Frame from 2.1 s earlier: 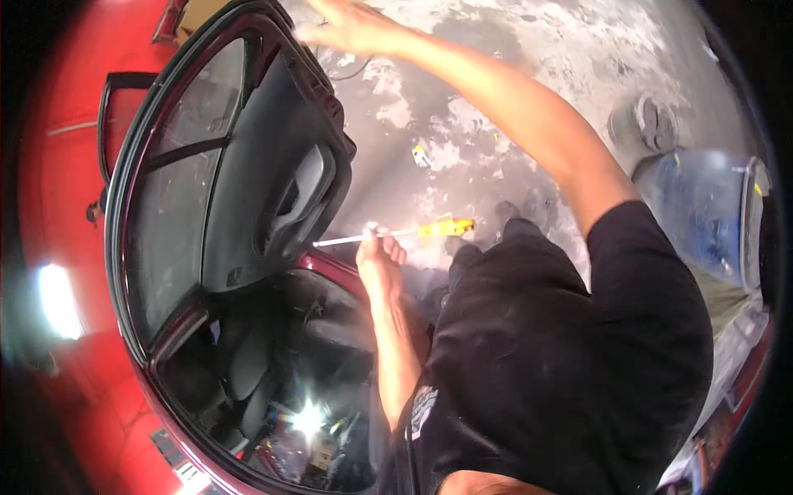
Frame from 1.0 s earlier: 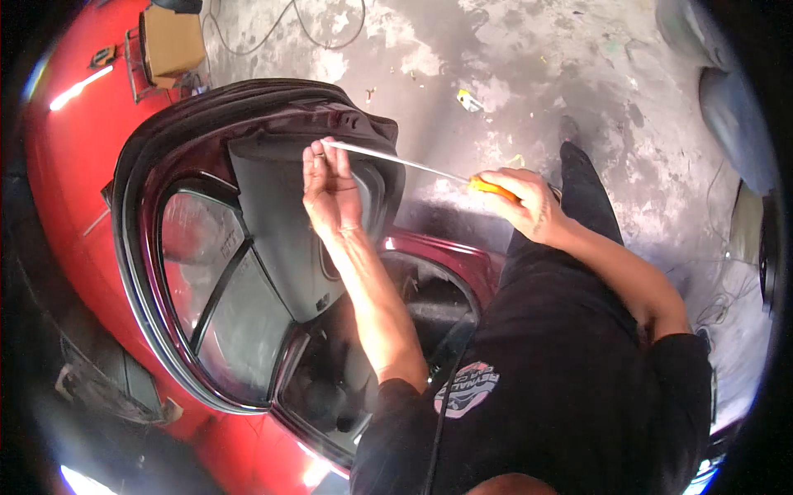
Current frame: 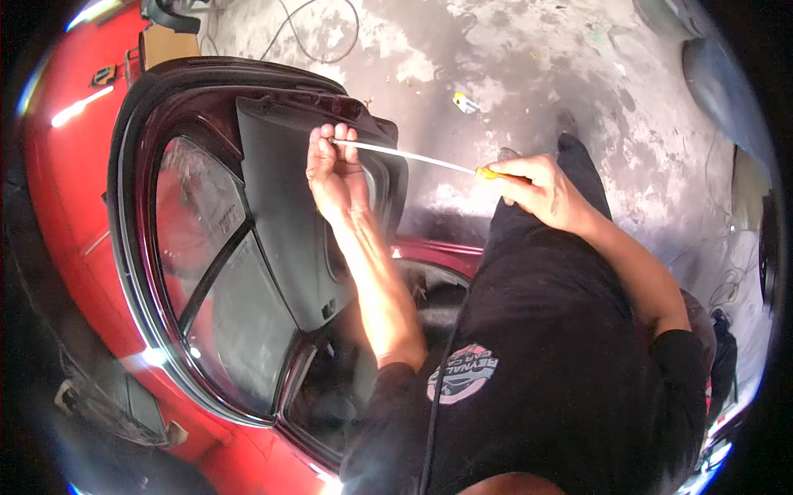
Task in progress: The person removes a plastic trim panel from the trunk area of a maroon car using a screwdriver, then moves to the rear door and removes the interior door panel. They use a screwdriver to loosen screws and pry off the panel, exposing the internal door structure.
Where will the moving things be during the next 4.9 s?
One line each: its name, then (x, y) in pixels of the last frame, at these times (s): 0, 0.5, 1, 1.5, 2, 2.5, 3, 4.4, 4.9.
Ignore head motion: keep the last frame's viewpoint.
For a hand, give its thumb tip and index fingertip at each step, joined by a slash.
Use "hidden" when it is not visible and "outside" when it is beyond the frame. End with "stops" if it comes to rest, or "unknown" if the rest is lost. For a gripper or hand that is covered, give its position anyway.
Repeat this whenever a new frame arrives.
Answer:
long screwdriver with yellow-orange handle: (444, 163) (411, 134) (383, 124) (379, 122) (371, 128) (365, 133) (364, 136) (359, 147) (368, 148)
left hand: (319, 143)/(318, 128) (293, 112)/(303, 101) (272, 110)/(276, 103) (271, 108)/(275, 101) (318, 121)/(331, 108) (312, 118)/(323, 109) (305, 117)/(317, 108) (296, 131)/(310, 123) (313, 135)/(335, 133)
right hand: (498, 185)/(488, 172) (466, 166)/(454, 148) (440, 148)/(424, 132) (440, 145)/(421, 131) (421, 149)/(410, 145) (422, 160)/(405, 128) (418, 166)/(403, 147) (422, 186)/(401, 149) (436, 181)/(425, 158)

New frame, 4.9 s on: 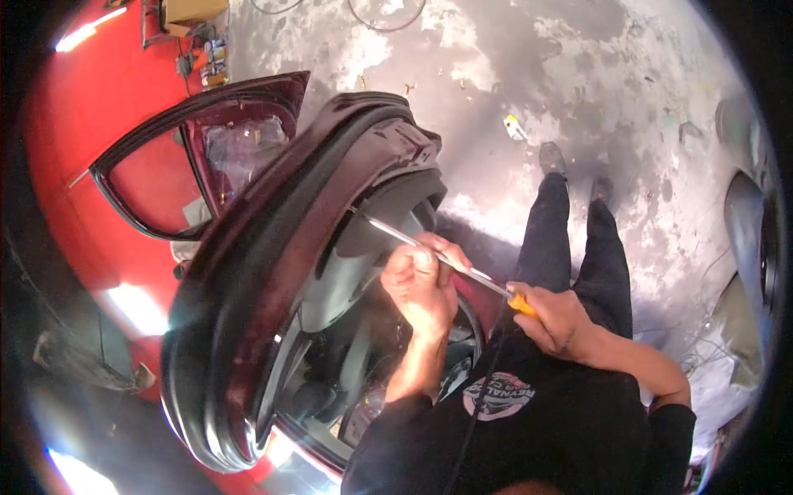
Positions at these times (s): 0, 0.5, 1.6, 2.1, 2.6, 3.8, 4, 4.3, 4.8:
long screwdriver with yellow-orange handle: (468, 272) (463, 270) (443, 287) (407, 281) (402, 286) hidden hidden hidden (395, 280)
left hand: (419, 256)/(438, 246) (423, 255)/(442, 243) (415, 256)/(437, 254) (390, 269)/(406, 268) (383, 279)/(395, 280) (374, 251)/(387, 280) (376, 253)/(388, 280) (372, 247)/(385, 270) (361, 249)/(375, 253)
right hand: (517, 320)/(514, 288) (502, 314)/(496, 289) (394, 214)/(389, 175) (387, 202)/(312, 121) (393, 203)/(328, 113) (386, 196)/(319, 107) (384, 207)/(317, 106) (383, 202)/(325, 92) (372, 193)/(321, 95)

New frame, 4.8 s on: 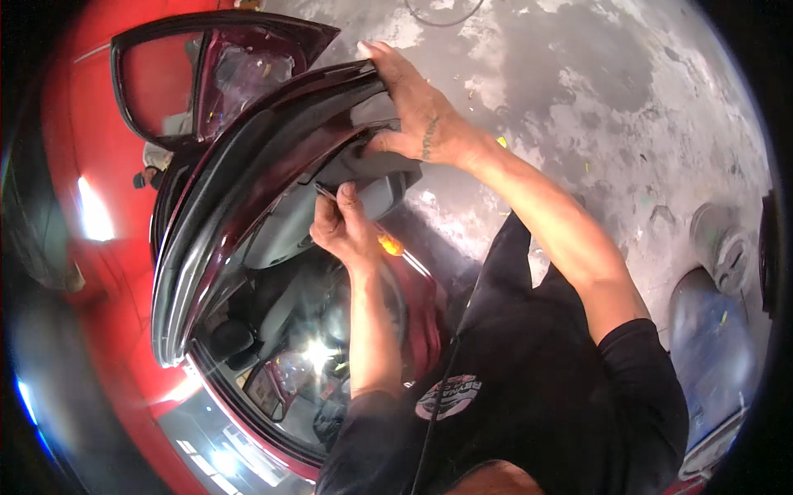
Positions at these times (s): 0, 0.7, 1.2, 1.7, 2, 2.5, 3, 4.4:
long screwdriver with yellow-orange handle: (361, 223) (402, 278) (246, 356) (300, 358) (448, 255) (454, 236) (449, 234) (440, 228)
left hand: (342, 186)/(351, 195) (344, 265)/(370, 265) (161, 324)/(147, 293) (222, 367)/(195, 326) (390, 202)/(405, 187) (394, 155)/(418, 140) (395, 152)/(419, 133) (397, 148)/(414, 148)
right hand: (371, 142)/(370, 49) (459, 252)/(452, 230) (338, 221)/(354, 217) (382, 303)/(367, 274) (474, 300)/(475, 269) (482, 290)/(484, 273) (470, 290)/(476, 268) (464, 283)/(471, 268)

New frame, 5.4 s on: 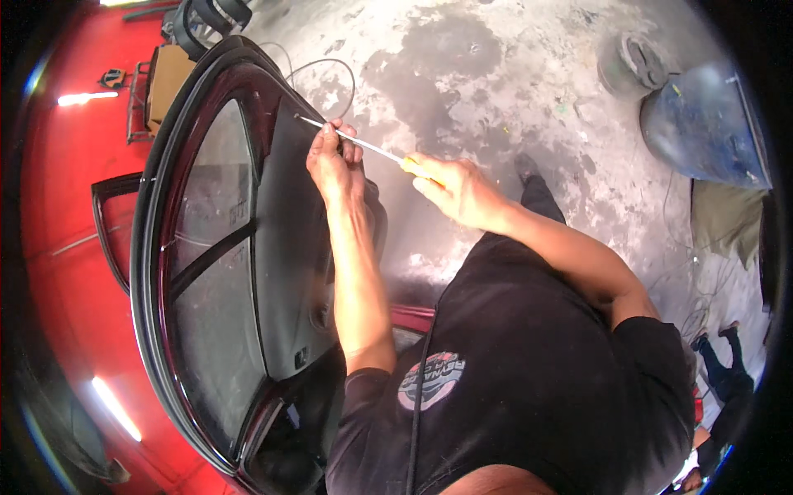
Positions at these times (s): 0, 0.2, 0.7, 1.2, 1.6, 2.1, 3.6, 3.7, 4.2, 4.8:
long screwdriver with yellow-orange handle: (382, 151) (383, 149) (386, 146) (386, 146) (382, 150) (397, 131) (404, 305) (413, 294) (416, 308) (425, 295)
left hand: (327, 125)/(338, 121) (328, 124)/(340, 120) (385, 192)/(391, 189) (449, 284)/(451, 282) (467, 310)/(479, 310) (500, 300)/(502, 302) (389, 331)/(390, 325) (400, 317)/(401, 311) (409, 320)/(408, 313) (423, 308)/(423, 301)
right hand: (420, 181)/(411, 161) (422, 171)/(411, 159) (423, 164)/(414, 144) (416, 159)/(400, 145) (411, 155)/(394, 155) (412, 139)/(397, 137) (413, 284)/(419, 277) (421, 282)/(428, 273) (419, 302)/(425, 296) (427, 293)/(432, 289)

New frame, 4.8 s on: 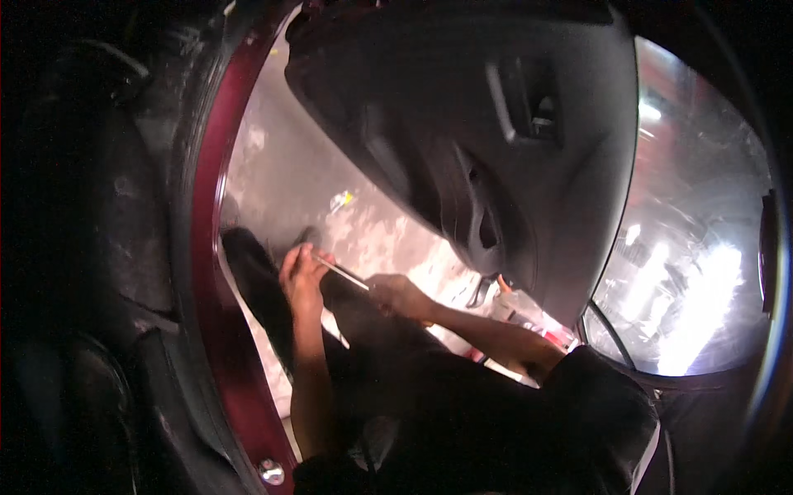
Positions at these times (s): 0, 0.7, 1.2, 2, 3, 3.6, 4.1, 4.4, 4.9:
long screwdriver with yellow-orange handle: (361, 283) (406, 301) (398, 335) (370, 351) (367, 345) (368, 349) (368, 344) (371, 339) (375, 336)
left hand: (304, 251)/(309, 247) (356, 291)/(357, 288) (348, 342)/(347, 334) (327, 390)/(329, 386) (331, 387)/(331, 385) (329, 390)/(329, 388) (328, 387)/(328, 385) (326, 385)/(326, 382) (323, 380)/(323, 379)
right hand: (372, 293)/(366, 292) (420, 310)/(409, 305) (406, 344)/(401, 340) (377, 357)/(374, 356) (377, 350)/(372, 351) (376, 355)/(371, 355) (376, 351)/(371, 350) (378, 345)/(373, 345) (382, 344)/(376, 343)

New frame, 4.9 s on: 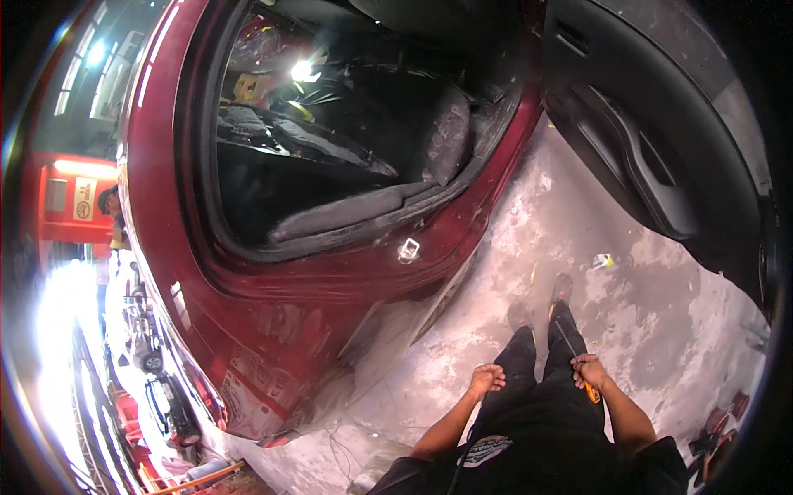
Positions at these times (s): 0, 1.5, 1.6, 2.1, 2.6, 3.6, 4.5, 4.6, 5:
long screwdriver with yellow-orange handle: (575, 354) (579, 193) (586, 180) (611, 68) (636, 29) (642, 28) (647, 35) stops
left hand: (501, 369)/(501, 369) (584, 204)/(591, 204) (583, 188)/(590, 190) (563, 115)/(566, 114) (574, 71)/(569, 62) (570, 48)/(552, 31) (554, 27)/(555, 20) (552, 29)/(554, 22) (563, 29)/(556, 21)
right hand: (577, 367)/(572, 365) (594, 201)/(593, 194) (591, 182)/(590, 177) (621, 80)/(625, 80) (638, 48)/(642, 47) (635, 41)/(643, 44) (638, 45)/(648, 52) stops

